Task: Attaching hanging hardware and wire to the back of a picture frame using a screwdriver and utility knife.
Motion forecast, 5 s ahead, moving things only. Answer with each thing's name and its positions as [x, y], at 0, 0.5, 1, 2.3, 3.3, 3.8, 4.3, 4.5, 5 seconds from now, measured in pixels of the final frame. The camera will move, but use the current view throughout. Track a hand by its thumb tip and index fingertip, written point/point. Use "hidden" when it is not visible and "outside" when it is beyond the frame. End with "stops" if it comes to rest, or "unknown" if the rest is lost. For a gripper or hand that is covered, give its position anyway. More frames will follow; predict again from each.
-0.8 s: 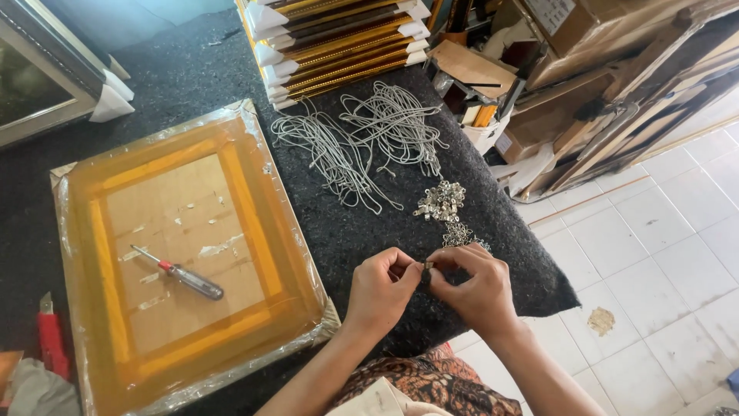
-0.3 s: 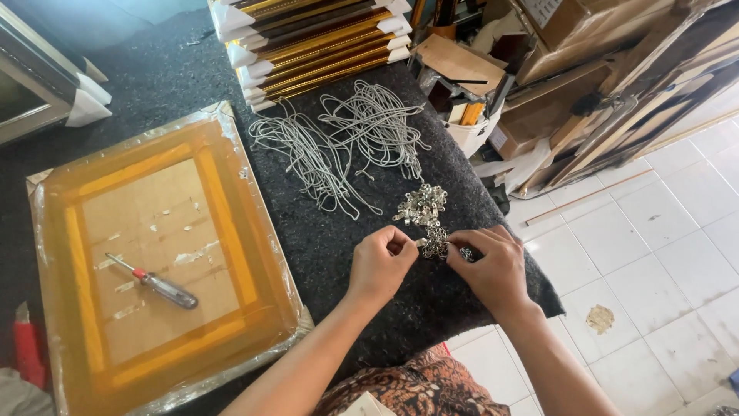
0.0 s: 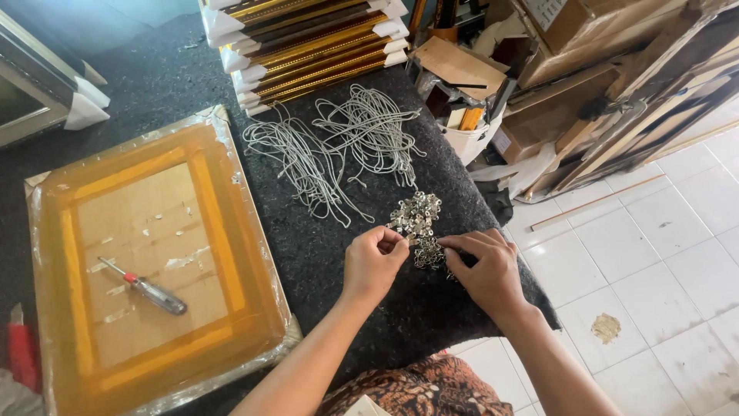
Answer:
black picture frame with abstract art and taped back: [156, 263] [156, 263] [156, 263] [156, 263] [151, 272] [122, 292] outside outside outside
screwdriver with clear and red handle: [146, 287] [146, 287] [146, 287] [220, 283] [121, 390] [121, 390] [121, 390] [121, 390] hidden
small metal hanger: [411, 240] [393, 226] hidden hidden hidden hidden hidden hidden hidden
left hand: [404, 245]/[405, 247] [385, 232]/[382, 234] [196, 337]/[228, 370] [152, 376]/[157, 377] outside/[25, 414] outside outside unknown
right hand: [449, 249]/[442, 244] [452, 225]/[446, 221] [354, 253]/[346, 253] [285, 292]/[267, 272] [239, 323]/[244, 295] [220, 314]/[228, 283] [150, 221]/[153, 216] outside/[1, 90] outside

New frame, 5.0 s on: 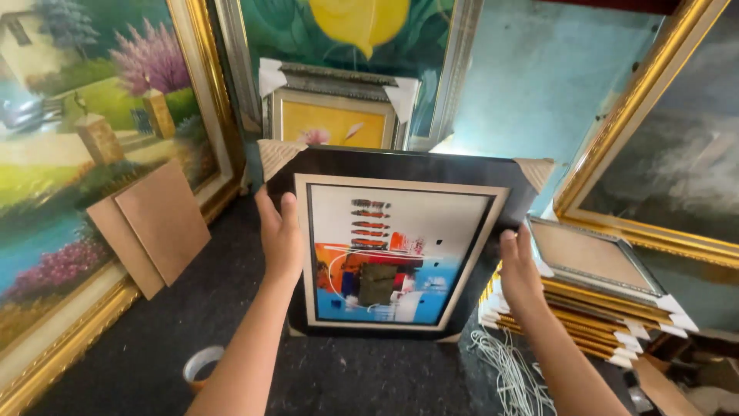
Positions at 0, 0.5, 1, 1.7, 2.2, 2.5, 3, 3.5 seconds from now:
black picture frame with abstract art and taped back: [389, 248] [385, 241] [388, 245] [387, 244] [342, 193] [324, 168] [327, 161] [314, 136]
left hand: [286, 188]/[269, 174] [303, 203]/[295, 195] [302, 208]/[292, 199] [296, 239]/[285, 229] [271, 179]/[235, 158] [270, 150]/[239, 135] [287, 140]/[258, 127] [249, 92]/[236, 68]
right hand: [505, 232]/[518, 224] [480, 233]/[482, 238] [479, 248]/[488, 249] [481, 261]/[492, 259] [417, 198]/[438, 198] [382, 170]/[406, 174] [377, 156]/[402, 160] [419, 187]/[441, 171]

